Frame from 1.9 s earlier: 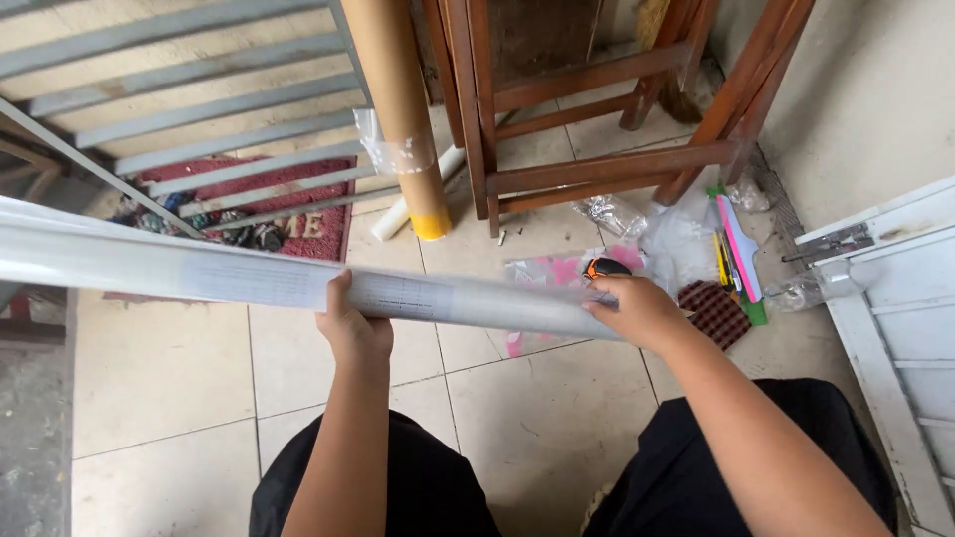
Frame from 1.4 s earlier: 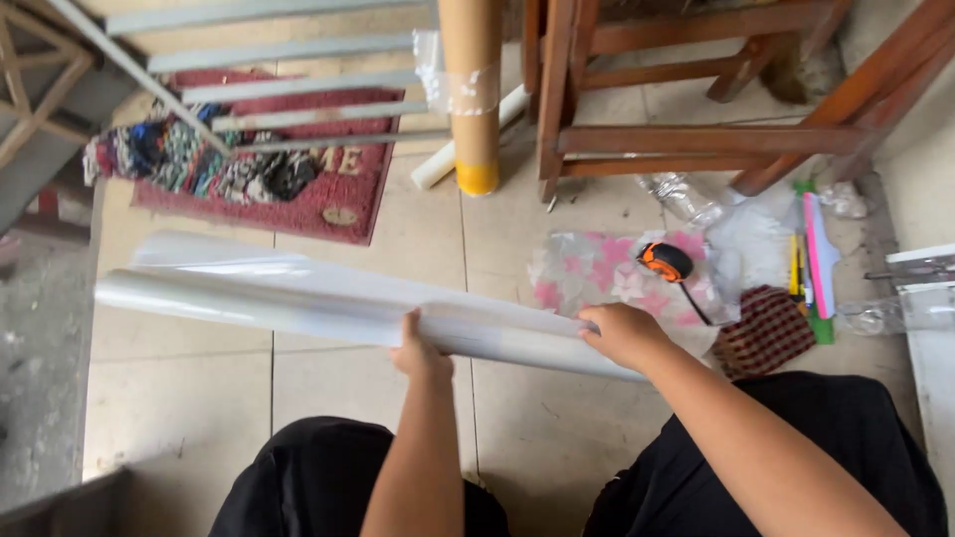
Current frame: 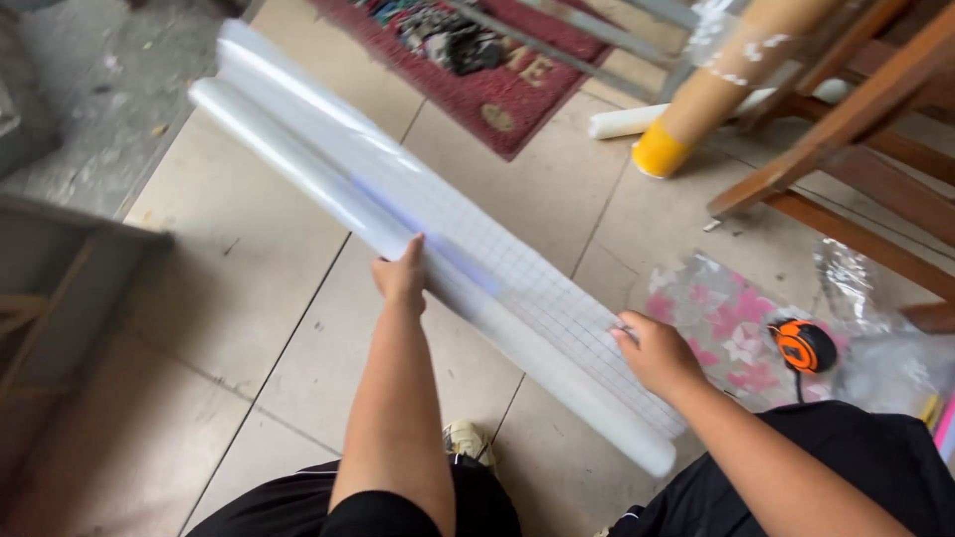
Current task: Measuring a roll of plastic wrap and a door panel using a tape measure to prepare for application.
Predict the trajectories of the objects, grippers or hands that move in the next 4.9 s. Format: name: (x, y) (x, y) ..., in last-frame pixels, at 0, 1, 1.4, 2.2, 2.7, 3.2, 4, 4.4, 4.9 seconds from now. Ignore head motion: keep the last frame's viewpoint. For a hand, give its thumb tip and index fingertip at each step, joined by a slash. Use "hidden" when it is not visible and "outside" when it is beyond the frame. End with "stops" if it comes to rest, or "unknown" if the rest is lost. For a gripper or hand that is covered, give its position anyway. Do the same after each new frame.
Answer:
roll of grid-backed plastic film: (425, 265) (435, 208) (444, 236) (468, 277) (477, 278) (477, 289) (439, 310) (443, 316) (448, 322)
left hand: (425, 234)/(399, 254) (460, 193)/(439, 185) (453, 230)/(452, 219) (440, 255)/(440, 251) (439, 288)/(437, 285) (442, 359)/(436, 352) (376, 301)/(368, 306) (383, 296)/(371, 305) (402, 317)/(353, 309)
right hand: (616, 336)/(616, 324) (498, 295)/(520, 242) (584, 318)/(627, 268) (592, 362)/(609, 314) (607, 351)/(600, 297) (623, 356)/(655, 317) (570, 348)/(595, 297) (595, 362)/(613, 313) (609, 378)/(589, 334)

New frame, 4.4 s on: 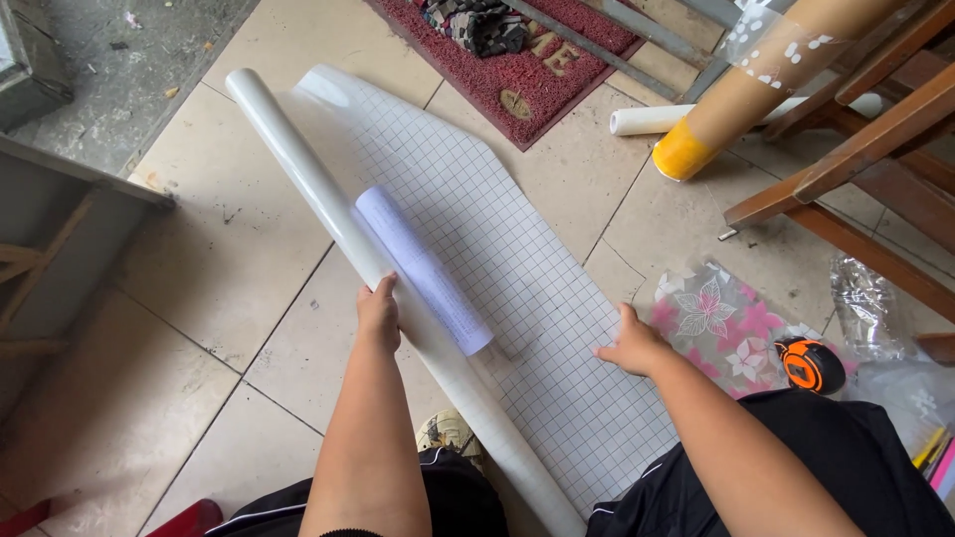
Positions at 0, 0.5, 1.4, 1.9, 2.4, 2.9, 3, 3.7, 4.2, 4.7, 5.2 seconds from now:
roll of grid-backed plastic film: (455, 291) (456, 298) (430, 269) (429, 274) (428, 290) stops
printed paper sheet: (424, 270) (424, 270) (424, 270) (424, 270) (453, 227) (940, 344) outside (810, 299) (719, 345) (723, 319) (736, 381)
left hand: (396, 269)/(382, 278) (412, 291)/(364, 280) (415, 296)/(374, 307) (455, 291)/(425, 264) (445, 236)/(413, 195) (618, 323)/(611, 229) (631, 314)/(624, 231) (570, 215)/(579, 175) (547, 211)/(561, 212) (554, 206)/(545, 169) (581, 245)/(593, 203)
right hand: (600, 353)/(622, 307) (613, 369)/(597, 325) (618, 378)/(607, 333) (618, 372)/(617, 342) (622, 305)/(615, 285) (704, 317)/(688, 282) (710, 313)/(709, 292) (688, 308)/(678, 315) (711, 304)/(703, 291) (725, 293)/(709, 274) (659, 333)/(659, 279)

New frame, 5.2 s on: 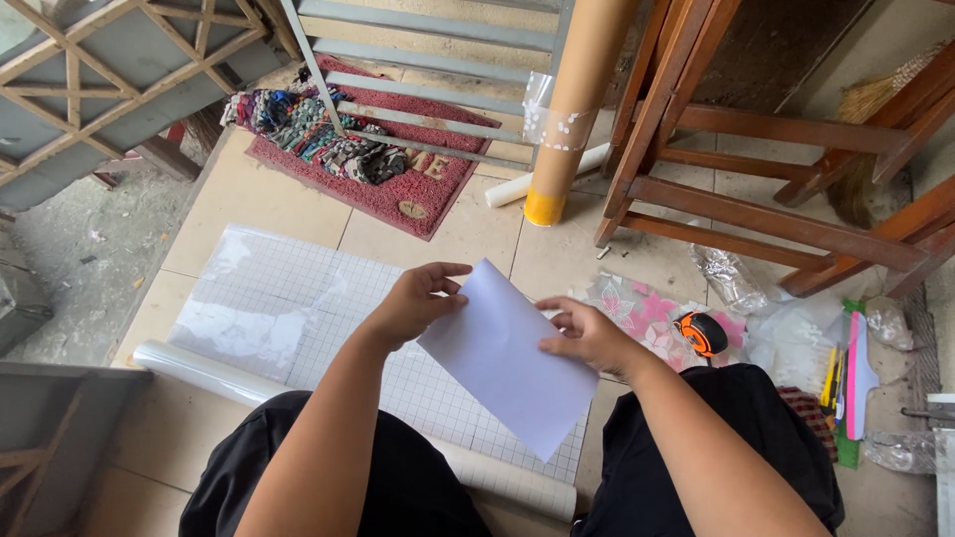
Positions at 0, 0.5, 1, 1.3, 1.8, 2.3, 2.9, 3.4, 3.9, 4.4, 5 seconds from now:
printed paper sheet: (507, 358) (512, 365) (512, 398) (465, 326) (501, 326) (619, 304) (641, 327) (838, 381) (826, 373) stops
left hand: (461, 303)/(464, 270) (493, 305)/(491, 300) (517, 326)/(517, 325) (424, 258)/(426, 262) (438, 258)/(448, 268) (420, 265)/(423, 272) (468, 293)/(457, 298) (496, 289)/(486, 296) (492, 292)/(479, 293) (474, 318)/(463, 307) (460, 341)/(454, 333)
right hand: (541, 348)/(537, 307) (524, 356)/(525, 343) (519, 340)/(519, 352) (556, 326)/(544, 334) (542, 323)/(542, 300) (654, 346)/(657, 346) (693, 358)/(700, 345) (861, 458)/(853, 442) (877, 400)/(861, 393) (788, 383)/(797, 381) (758, 386)/(751, 384)

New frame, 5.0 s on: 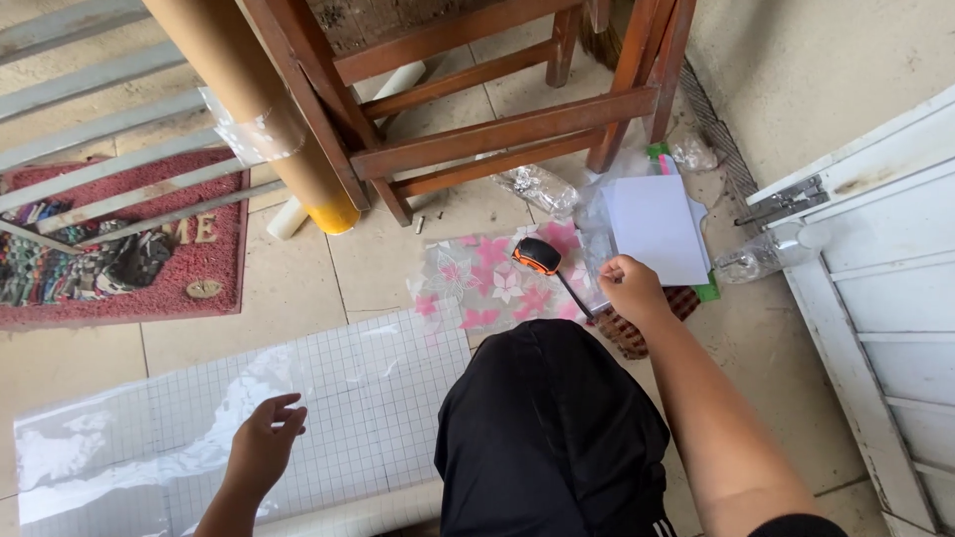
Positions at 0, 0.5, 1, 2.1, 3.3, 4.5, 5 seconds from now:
orange and black tape measure: (536, 257) (529, 253) (489, 236) (349, 406) (408, 439) (423, 394) (407, 385)
left hand: (299, 410)/(298, 400) (277, 416)/(281, 401) (261, 452)/(270, 431) (320, 392)/(330, 397) (271, 425)/(265, 435) (229, 421)/(228, 428) (370, 372)/(377, 370)
right hand: (604, 277)/(601, 276) (539, 284)/(527, 278) (511, 250)/(492, 260) (373, 434)/(342, 380) (438, 467)/(405, 422) (400, 388)/(402, 393) (383, 378)/(384, 378)

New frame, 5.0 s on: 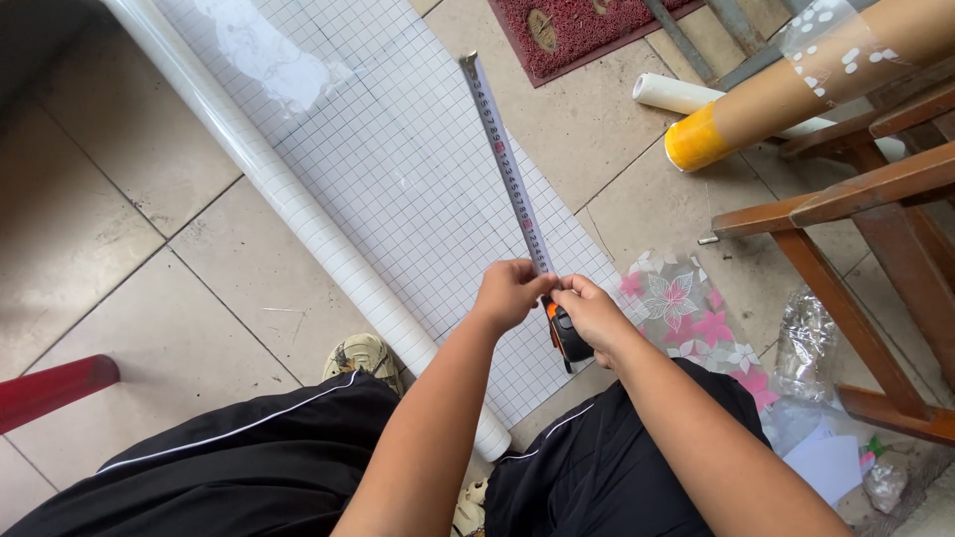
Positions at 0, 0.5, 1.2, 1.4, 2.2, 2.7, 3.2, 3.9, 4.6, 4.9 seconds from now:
orange and black tape measure: (567, 328) (551, 307) (555, 303) (555, 303) (563, 305) (563, 307) (562, 312) (561, 315) (557, 319) (550, 300)
left hand: (556, 278)/(553, 279) (498, 202)/(506, 205) (524, 225)/(532, 229) (520, 221)/(529, 225) (525, 229)/(531, 231) (523, 232)/(529, 235) (524, 239)/(530, 240) (528, 235)/(536, 237) (536, 235)/(542, 237) (514, 223)/(523, 225)
right hand: (557, 296)/(550, 292) (541, 288)/(537, 280) (553, 288)/(543, 276) (551, 288)/(542, 276) (551, 281)/(548, 281) (550, 288)/(546, 283) (542, 285)/(543, 287) (545, 279)/(548, 285) (546, 295)/(546, 302) (539, 279)/(539, 288)

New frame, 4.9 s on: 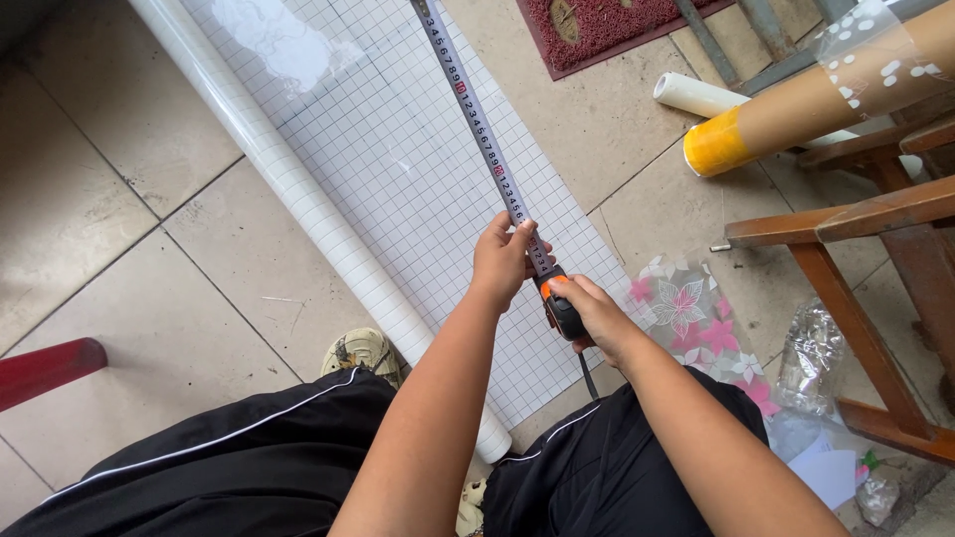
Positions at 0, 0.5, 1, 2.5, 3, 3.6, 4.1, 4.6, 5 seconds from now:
roll of grid-backed plastic film: (378, 172) (378, 172) (378, 172) (375, 152) (390, 159) stops
orange and black tape measure: (561, 303) (565, 307) (568, 306) (597, 326) (601, 338) (566, 346) (560, 345) (555, 338) (591, 305)
left hand: (528, 222)/(536, 225) (536, 225)/(543, 227) (530, 227)/(538, 229) (386, 261)/(341, 255) (397, 231)/(334, 235) (483, 272)/(458, 229) (481, 274)/(461, 227) (481, 275)/(460, 227) (472, 273)/(449, 224)
right hand: (551, 281)/(549, 290) (547, 293)/(555, 278) (552, 281)/(552, 276) (580, 299)/(585, 296) (583, 320)/(593, 308) (550, 337)/(569, 333) (541, 336)/(562, 335) (536, 344)/(562, 323) (581, 326)/(601, 298)

